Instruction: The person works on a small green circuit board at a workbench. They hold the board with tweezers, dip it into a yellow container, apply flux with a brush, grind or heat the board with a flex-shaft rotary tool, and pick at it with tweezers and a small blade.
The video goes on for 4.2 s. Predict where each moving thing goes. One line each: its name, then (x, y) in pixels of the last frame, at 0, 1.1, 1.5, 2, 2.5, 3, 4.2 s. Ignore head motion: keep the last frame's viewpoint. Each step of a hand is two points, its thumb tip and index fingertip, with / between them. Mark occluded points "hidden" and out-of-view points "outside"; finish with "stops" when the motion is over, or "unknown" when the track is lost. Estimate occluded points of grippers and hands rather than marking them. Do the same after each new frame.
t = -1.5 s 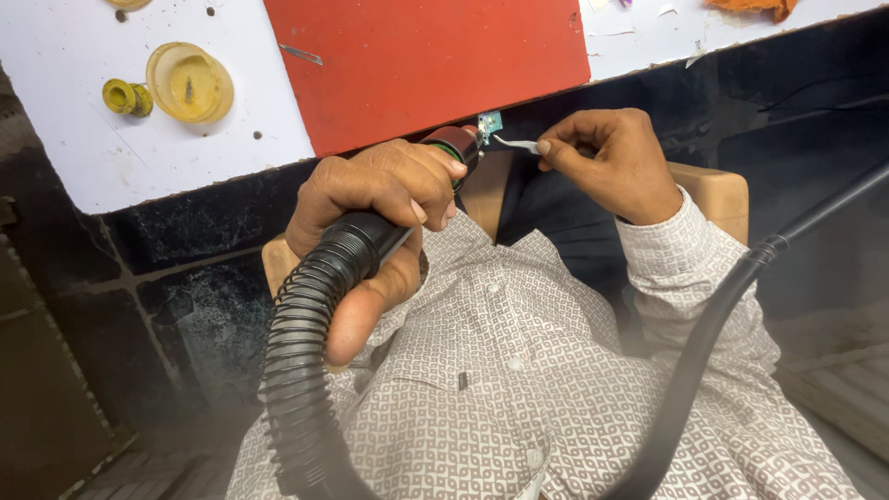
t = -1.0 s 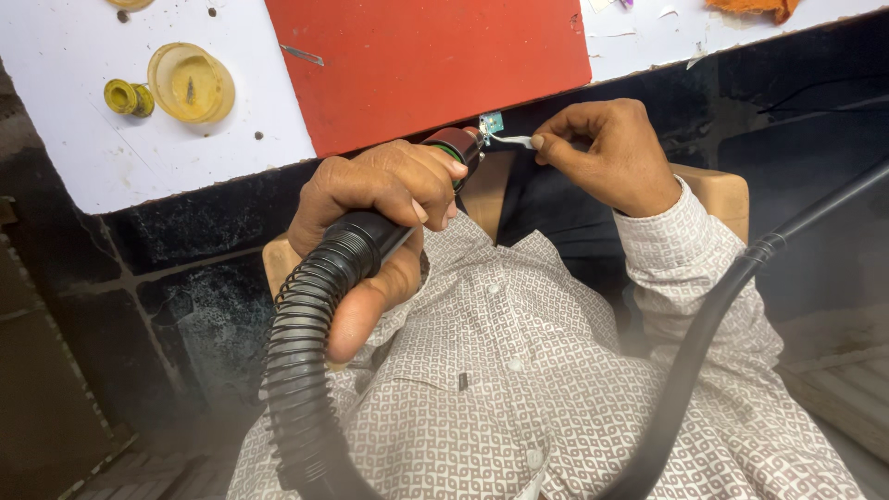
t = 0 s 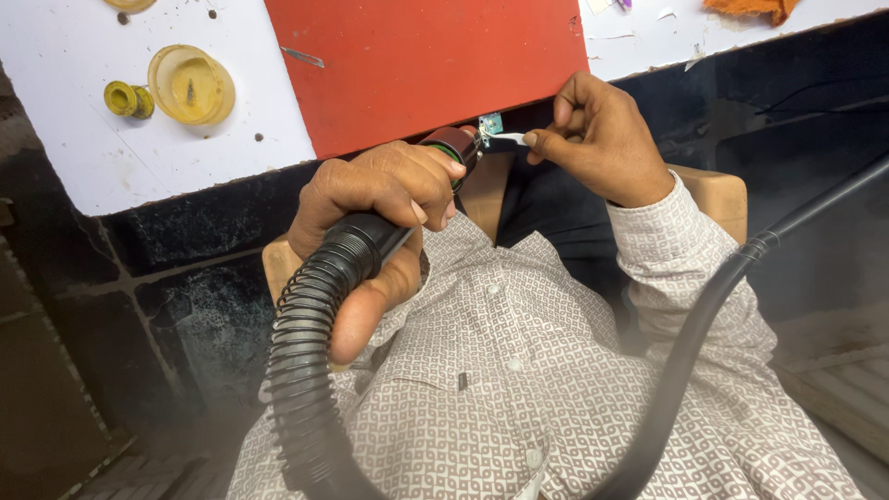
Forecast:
black hot air gun with hose: (378, 233) (380, 230) (383, 226) (386, 225) (384, 226) (348, 263) (120, 307)
left hand: (345, 357)/(398, 211) (347, 357)/(400, 209) (355, 348)/(405, 207) (356, 340)/(409, 203) (352, 341)/(404, 206) (330, 389)/(367, 234) outside/(101, 450)
right hand: (536, 135)/(564, 125) (536, 129)/(581, 122) stops

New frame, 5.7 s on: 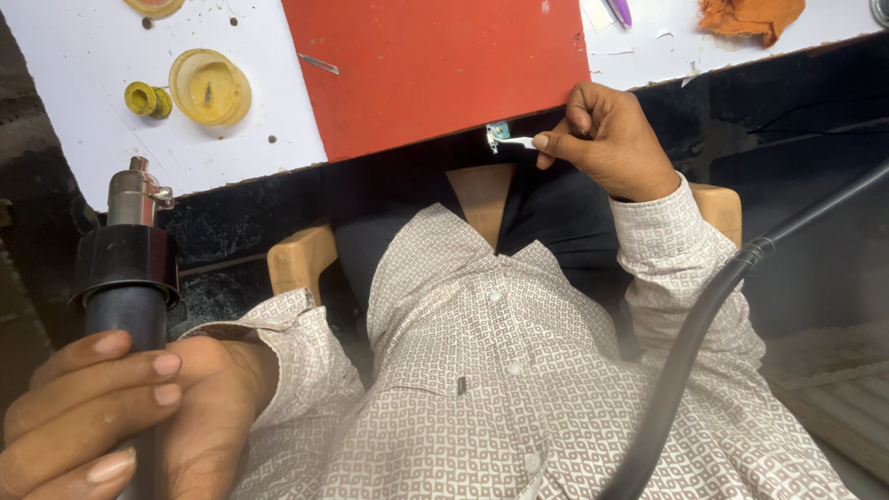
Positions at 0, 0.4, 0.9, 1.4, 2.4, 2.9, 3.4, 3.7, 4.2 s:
black hot air gun with hose: (128, 303) (127, 303) (118, 307) (121, 306) (125, 305) (124, 308) (123, 308) (121, 301) (547, 64)
curved metal tweezers: (528, 142) (528, 142) (528, 142) (528, 142) (529, 141) (529, 143) (539, 157) (543, 173) hidden
left hand: outside/(108, 440) outside/(109, 442) outside/(106, 431) outside/(99, 439) outside/(115, 433) outside/(113, 438) outside/(110, 442) outside/(135, 426) (684, 155)/(647, 137)
right hand: (542, 138)/(585, 130) (542, 138)/(585, 130) (542, 137)/(585, 129) (543, 137)/(585, 129) (543, 136)/(584, 130) (543, 138)/(585, 129) (561, 153)/(599, 142) (556, 173)/(570, 164) (648, 418)/(667, 392)

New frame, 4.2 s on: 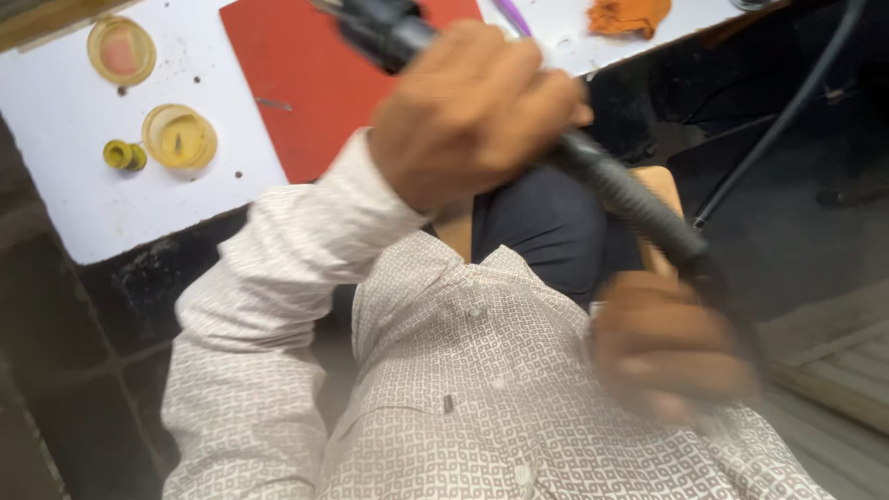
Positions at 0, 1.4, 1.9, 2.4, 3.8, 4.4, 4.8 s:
curved metal tweezers: hidden hidden hidden hidden (483, 156) (485, 98) (445, 75)
small green circuit board: (438, 141) (438, 141) (438, 141) (438, 141) (445, 145) (433, 73) (393, 67)
left hand: (562, 114)/(530, 105) (404, 217)/(379, 202) (396, 213)/(375, 196) (396, 167)/(380, 154) (396, 152)/(376, 144) stops

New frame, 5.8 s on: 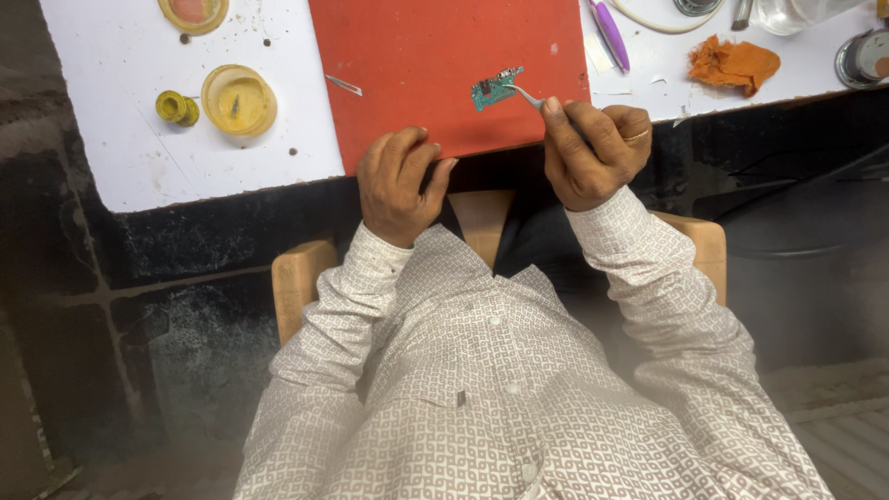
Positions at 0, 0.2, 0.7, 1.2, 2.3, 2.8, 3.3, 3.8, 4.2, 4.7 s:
curved metal tweezers: (538, 103) (538, 104) (541, 107) (545, 109) (546, 130) (561, 133) (558, 122) (566, 126) (561, 119) (571, 119)
small green circuit board: (495, 89) (495, 90) (498, 93) (498, 95) (492, 85) (488, 87) (486, 88) (483, 98) (480, 103) (489, 115)
left hand: (452, 159)/(435, 149) (451, 159)/(433, 149) (450, 160)/(433, 148) (451, 159)/(433, 147) (461, 120)/(441, 126) (483, 99)/(463, 100) (476, 89)/(457, 80) (459, 91)/(465, 79) (466, 117)/(454, 103) (467, 123)/(465, 114)
right hand: (548, 103)/(544, 98) (549, 105)/(545, 99) (549, 108)/(548, 106) (546, 112)/(553, 107) (540, 137)/(545, 119) (554, 139)/(560, 121) (552, 121)/(558, 103) (563, 131)/(568, 112) (559, 127)/(565, 104) (567, 129)/(576, 103)

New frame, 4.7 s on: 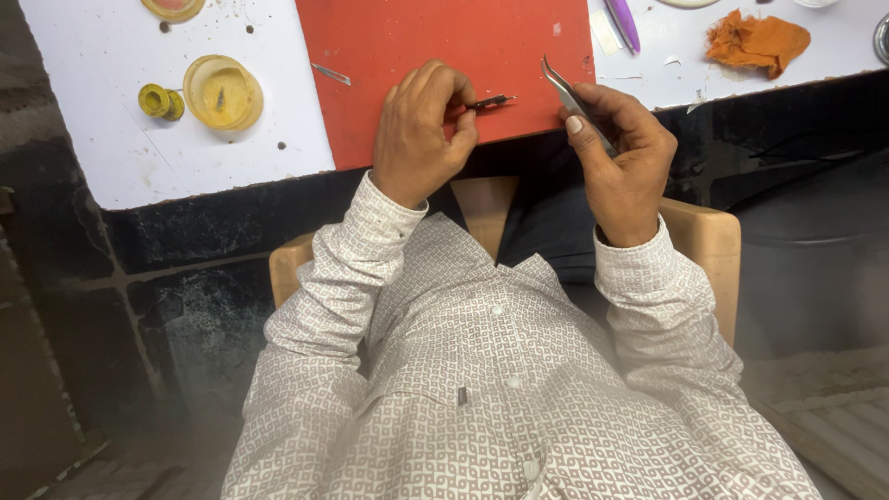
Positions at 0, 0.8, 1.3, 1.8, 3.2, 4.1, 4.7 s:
curved metal tweezers: (575, 107) (560, 63) (558, 22) (521, 113) (530, 112) (522, 112) (516, 91)
small green circuit board: (488, 103) (516, 75) (493, 115) (495, 112) (494, 94) (493, 98) (487, 101)
left hand: (464, 111)/(462, 103) (502, 100)/(488, 95) (473, 83)/(459, 71) (478, 95)/(480, 78) (462, 95)/(465, 92) stops
right hand: (570, 117)/(580, 89) (534, 101)/(544, 70) (540, 66)/(542, 49) (489, 135)/(524, 123) (530, 100)/(525, 96) (510, 105)/(531, 113) (514, 105)/(512, 82)

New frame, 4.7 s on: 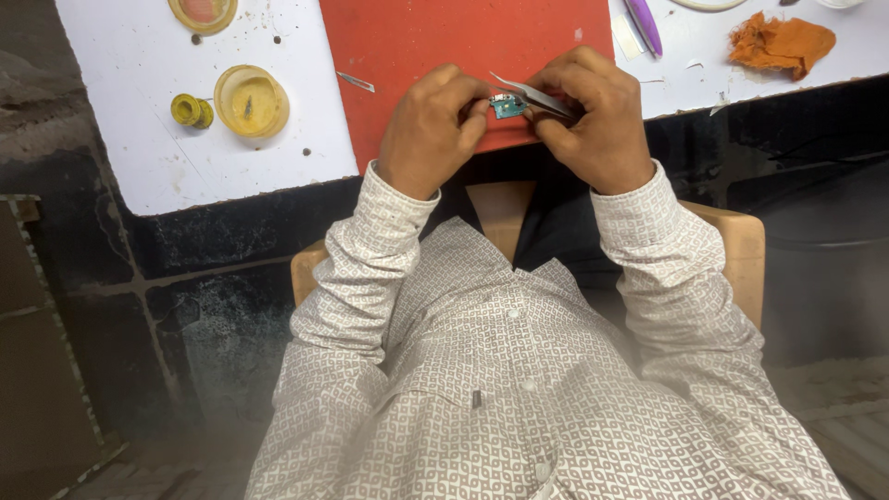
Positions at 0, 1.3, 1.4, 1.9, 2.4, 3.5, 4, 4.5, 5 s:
curved metal tweezers: (536, 96) (571, 70) (595, 81) (544, 123) (556, 143) (583, 126) (593, 160) (582, 141) (601, 143)
small green circuit board: (507, 106) (513, 97) (511, 101) (519, 134) (533, 160) (527, 152) (527, 152) (526, 150) (536, 149)
left hand: (481, 103)/(481, 97) (485, 102)/(474, 104) (488, 113)/(476, 114) (512, 155)/(498, 154) (497, 157)/(473, 126) (486, 149)/(473, 130) (488, 174)/(481, 170) (483, 151)/(477, 124) (487, 151)/(478, 126)
right hand: (534, 109)/(533, 87) (549, 97)/(557, 77) (562, 110)/(570, 106) (538, 142)/(532, 155) (550, 166)/(546, 178) (584, 147)/(568, 155) (569, 181)/(571, 178) (539, 152)/(539, 152) (564, 156)/(556, 156)

